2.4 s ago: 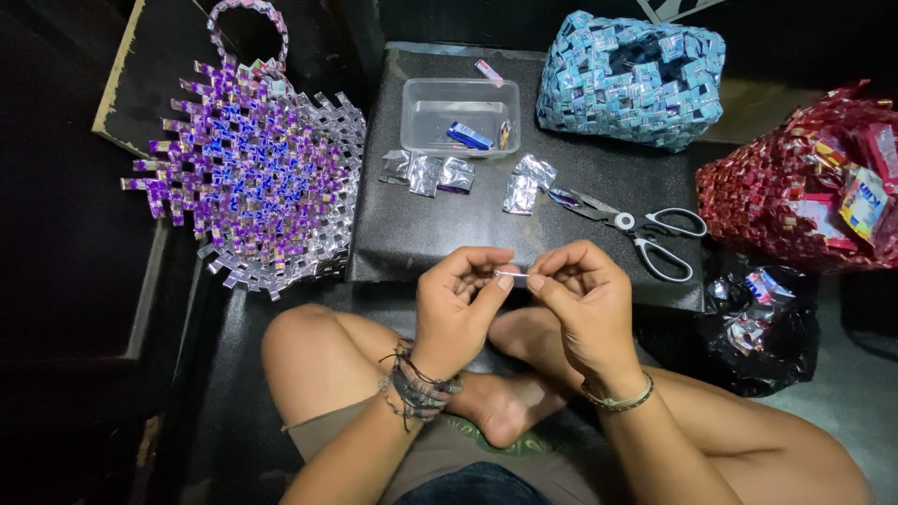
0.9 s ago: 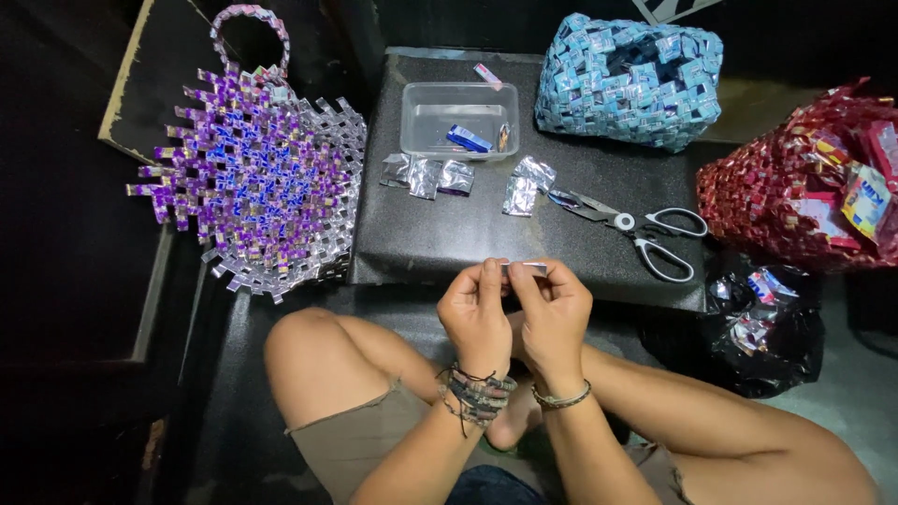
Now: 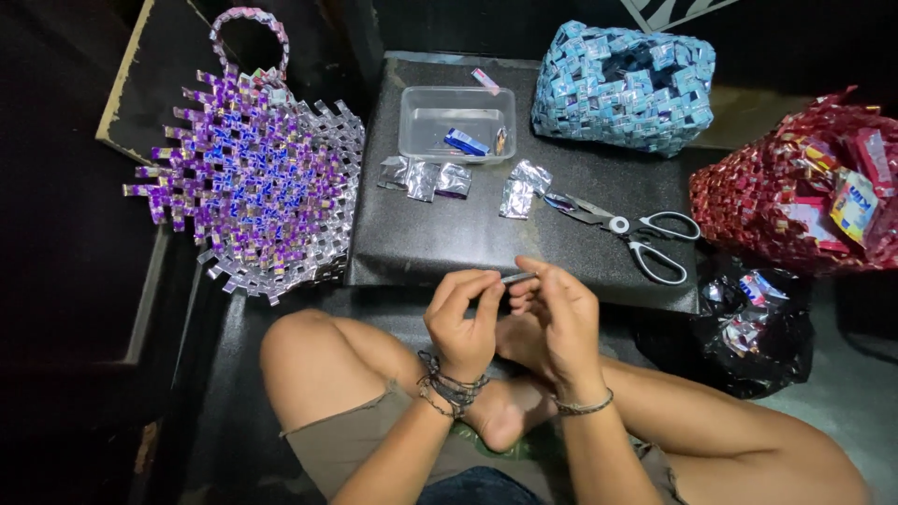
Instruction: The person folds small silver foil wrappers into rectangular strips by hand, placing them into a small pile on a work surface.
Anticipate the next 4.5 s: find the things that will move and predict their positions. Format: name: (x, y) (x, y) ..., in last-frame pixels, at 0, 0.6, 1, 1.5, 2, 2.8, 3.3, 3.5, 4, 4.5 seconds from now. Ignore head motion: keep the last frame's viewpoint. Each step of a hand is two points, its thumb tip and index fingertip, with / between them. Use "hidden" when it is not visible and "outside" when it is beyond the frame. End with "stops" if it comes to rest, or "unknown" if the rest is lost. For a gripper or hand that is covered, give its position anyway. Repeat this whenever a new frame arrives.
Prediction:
folded silver foil strip: (516, 278) (523, 278) (516, 271) (517, 241) (508, 233) (620, 101) hidden hidden hidden hidden
silver foil wrapper with blue print: (516, 199) (516, 199) (516, 199) (516, 199) (516, 199) (516, 199) (516, 199) (516, 199) (503, 216) (512, 220)
left hand: (503, 276)/(499, 273) (517, 291)/(518, 293) (507, 270)/(518, 282) (496, 245)/(505, 253) (482, 233)/(497, 242) (468, 182)/(485, 182) (467, 183)/(481, 182) (451, 174)/(473, 173) (468, 187)/(481, 191) (502, 212)/(496, 182)
right hand: (547, 270)/(523, 261) (523, 282)/(530, 254) (533, 260)/(526, 256) (512, 239)/(513, 234) (557, 223)/(530, 224) (645, 110)/(651, 105) (670, 92)/(663, 76) (609, 123)/(607, 117) (497, 238)/(506, 236) (504, 236)/(512, 211)

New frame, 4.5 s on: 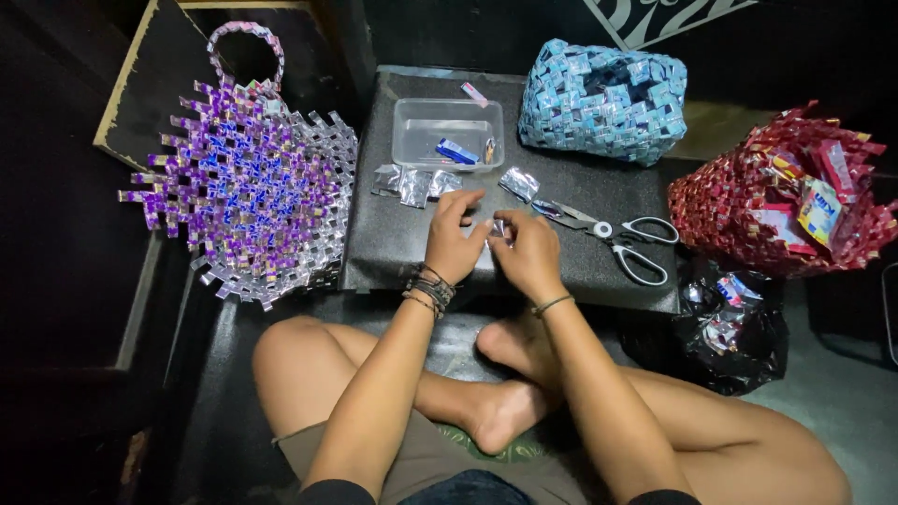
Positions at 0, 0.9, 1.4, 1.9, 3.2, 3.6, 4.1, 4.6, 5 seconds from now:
left hand: (489, 221)/(483, 193) (487, 215)/(486, 214) (483, 210)/(484, 205) (484, 216)/(487, 206) (488, 219)/(488, 211) (487, 214)/(490, 212) (488, 213)/(489, 211) (484, 213)/(488, 210) (492, 212)/(494, 218)
right hand: (491, 244)/(498, 221) (496, 222)/(501, 218) (506, 212)/(501, 206) (506, 216)/(501, 206) (501, 216)/(501, 210) (501, 213)/(504, 207) (500, 210)/(501, 206) (506, 204)/(508, 214) (508, 203)/(509, 214)

